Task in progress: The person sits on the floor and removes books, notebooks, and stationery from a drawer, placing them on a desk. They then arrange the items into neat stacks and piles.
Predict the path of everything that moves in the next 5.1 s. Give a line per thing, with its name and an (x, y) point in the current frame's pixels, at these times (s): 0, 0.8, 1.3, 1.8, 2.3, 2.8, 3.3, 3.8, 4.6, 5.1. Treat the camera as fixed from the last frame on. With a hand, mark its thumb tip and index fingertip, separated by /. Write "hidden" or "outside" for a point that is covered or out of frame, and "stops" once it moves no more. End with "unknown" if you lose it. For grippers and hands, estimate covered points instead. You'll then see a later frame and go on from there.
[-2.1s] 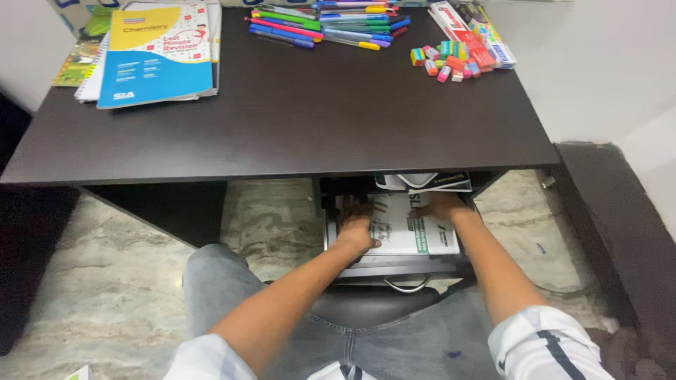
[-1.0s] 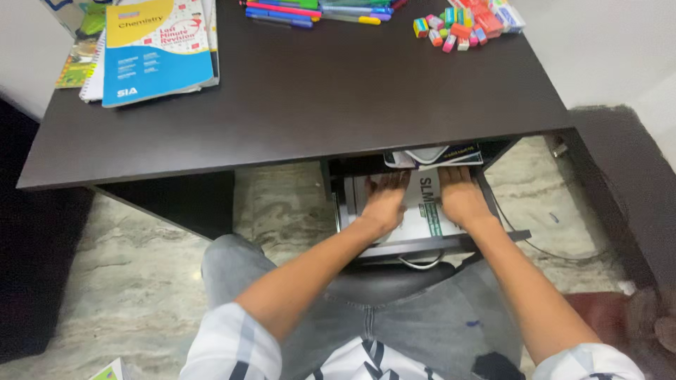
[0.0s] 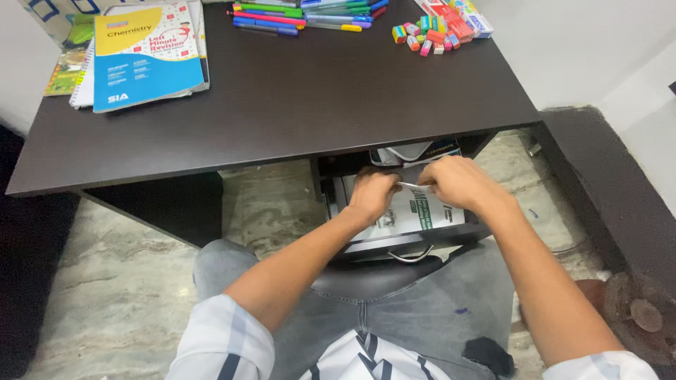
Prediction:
white SLM booklet: (404, 207) (422, 197) (449, 107) (303, 39) (176, 52) (145, 52) (133, 51) stops
left hand: (398, 188)/(399, 184) (403, 178)/(399, 173) (387, 90)/(381, 89) (265, 78)/(235, 56) (116, 76)/(94, 63) (86, 68)/(67, 59) (93, 57)/(82, 51) (257, 48)/(260, 43) (435, 181)/(433, 176) (374, 234)/(369, 203)
right hand: (436, 189)/(422, 182) (490, 173)/(478, 168) (483, 163)/(470, 140) (351, 67)/(352, 42) (210, 63)/(216, 46) (171, 51)/(187, 44) (182, 51)/(193, 55) (269, 41)/(269, 53) (446, 174)/(441, 178) (411, 216)/(424, 179)

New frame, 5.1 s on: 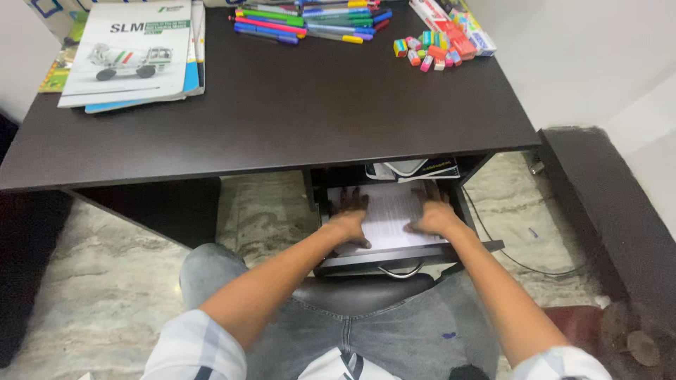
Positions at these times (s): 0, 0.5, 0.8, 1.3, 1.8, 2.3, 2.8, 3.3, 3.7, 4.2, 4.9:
printed paper sheets with dark header: (387, 216) (389, 218) (390, 219) (396, 223) (408, 214) (413, 201) (504, 136) (375, 72) (254, 79) (144, 47) (132, 59)
left hand: (368, 248)/(364, 215) (368, 254)/(370, 193) (370, 254)/(369, 187) (375, 217)/(379, 191) (404, 196)/(402, 192) (401, 187)/(396, 183) (443, 135)/(436, 126) (316, 69)/(314, 68) (201, 73)/(197, 72) (111, 67)/(75, 44) (92, 81)/(66, 70)
right hand: (407, 232)/(422, 195) (387, 209)/(409, 169) (395, 206)/(412, 169) (429, 206)/(418, 196) (455, 201)/(446, 188) (458, 218)/(461, 207) (493, 196)/(488, 184) (418, 114)/(418, 100) (299, 100)/(301, 86) (190, 79)/(202, 44) (172, 59)/(201, 64)

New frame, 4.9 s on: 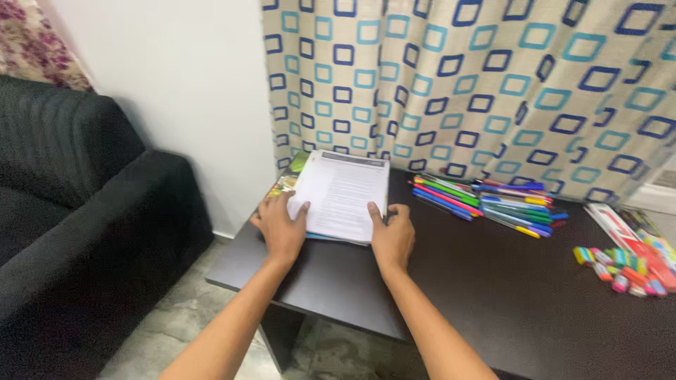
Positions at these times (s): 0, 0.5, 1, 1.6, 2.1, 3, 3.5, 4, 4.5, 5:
printed paper sheets with dark header: (340, 196) (331, 179) stops
left hand: (308, 206)/(294, 194) (437, 249)/(432, 241) (599, 352)/(595, 338) (533, 371)/(517, 356) (521, 340)/(501, 310) (487, 331)/(470, 314) outside/(546, 365) outside/(521, 356) outside outside
right hand: (373, 206)/(389, 212) (429, 247)/(425, 246) (568, 339)/(564, 332) outside (566, 357)/(592, 343) (573, 379)/outside outside outside outside outside

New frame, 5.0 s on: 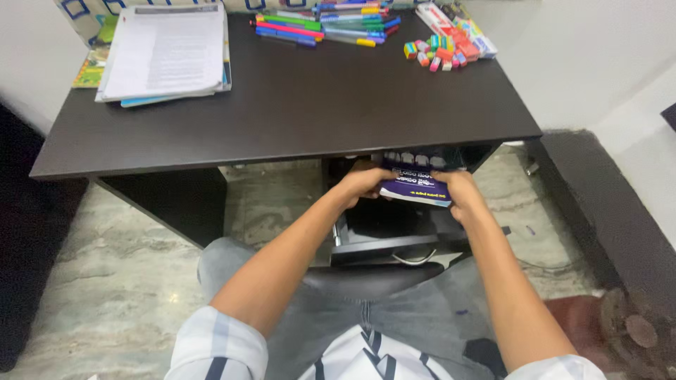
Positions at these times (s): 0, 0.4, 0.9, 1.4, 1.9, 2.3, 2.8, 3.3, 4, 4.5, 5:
purple paperback book: (416, 177) (425, 184) (489, 205) (363, 97) (200, 53) (162, 54) (166, 46) (154, 42) stops
white handwritten notebook: hidden hidden (398, 160) (398, 160) (398, 160) (398, 160) (398, 160) (398, 160) (398, 160) (415, 158) (408, 165)
left hand: (395, 172)/(394, 183) (398, 180)/(394, 188) (419, 207)/(421, 219) (316, 100)/(321, 98) (179, 74)/(156, 53) (142, 67)/(98, 46) (129, 55)/(105, 61) (132, 55)/(119, 52) (327, 94)/(327, 94) (394, 158)/(390, 154) (377, 163)/(363, 166)
right hand: (435, 173)/(431, 173) (445, 186)/(445, 175) (523, 207)/(505, 169) (387, 104)/(392, 77) (209, 98)/(211, 44) (175, 88)/(191, 51) (167, 80)/(178, 55) (177, 81)/(190, 49) (327, 98)/(319, 103) (442, 161)/(438, 165) (440, 172)/(437, 171)

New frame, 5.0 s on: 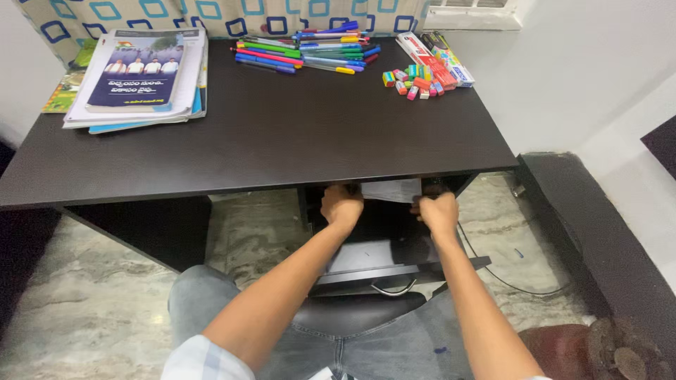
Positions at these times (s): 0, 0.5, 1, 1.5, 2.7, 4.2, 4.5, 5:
white handwritten notebook: (391, 191) (393, 193) (400, 199) (394, 202) (426, 226) (356, 89) (238, 95) (150, 83)
left hand: (360, 190)/(346, 192) (367, 193)/(360, 189) (362, 178)/(358, 174) (369, 192)/(353, 192) (384, 207)/(386, 233) (305, 81)/(320, 92) (193, 90)/(202, 91) (117, 98)/(90, 82)
right hand: (422, 199)/(420, 198) (422, 194)/(423, 201) (431, 202)/(436, 203) (422, 214)/(426, 201) (443, 217)/(441, 217) (405, 85)/(397, 66) (271, 101)/(272, 76) (175, 77)/(180, 61)

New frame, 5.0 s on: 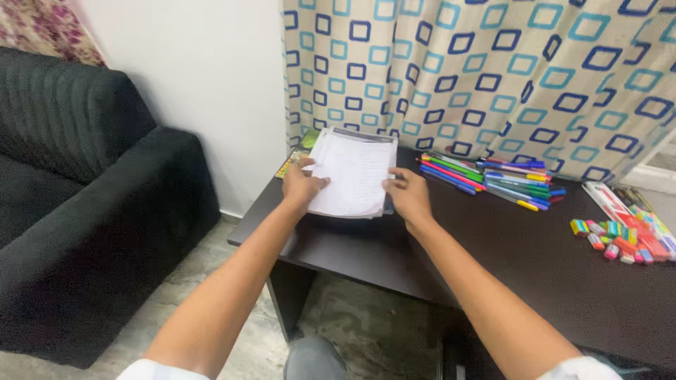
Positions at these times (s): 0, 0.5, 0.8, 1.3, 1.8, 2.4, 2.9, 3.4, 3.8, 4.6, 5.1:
white handwritten notebook: (351, 175) (335, 173) stops
teal plastic container: (619, 367) (619, 367) (626, 378) outside outside outside stops
dark green patterned notebook: (584, 364) (584, 364) (584, 364) (584, 364) (584, 364) (569, 359) (571, 363) (558, 351) (569, 368) outside outside
left hand: (328, 183)/(312, 165) (414, 182)/(413, 172) (605, 370)/(608, 366) (547, 359)/(530, 345) (523, 361)/(516, 343) (500, 326)/(483, 318) (507, 328)/(489, 311) (511, 332)/(490, 312) (501, 325)/(481, 315) (524, 351)/(497, 318) (534, 354)/(524, 316)
right hand: (383, 183)/(388, 169) (424, 235)/(423, 227) (593, 367)/(598, 367) outside outside outside/(593, 364) outside (596, 365)/(608, 366) outside outside outside

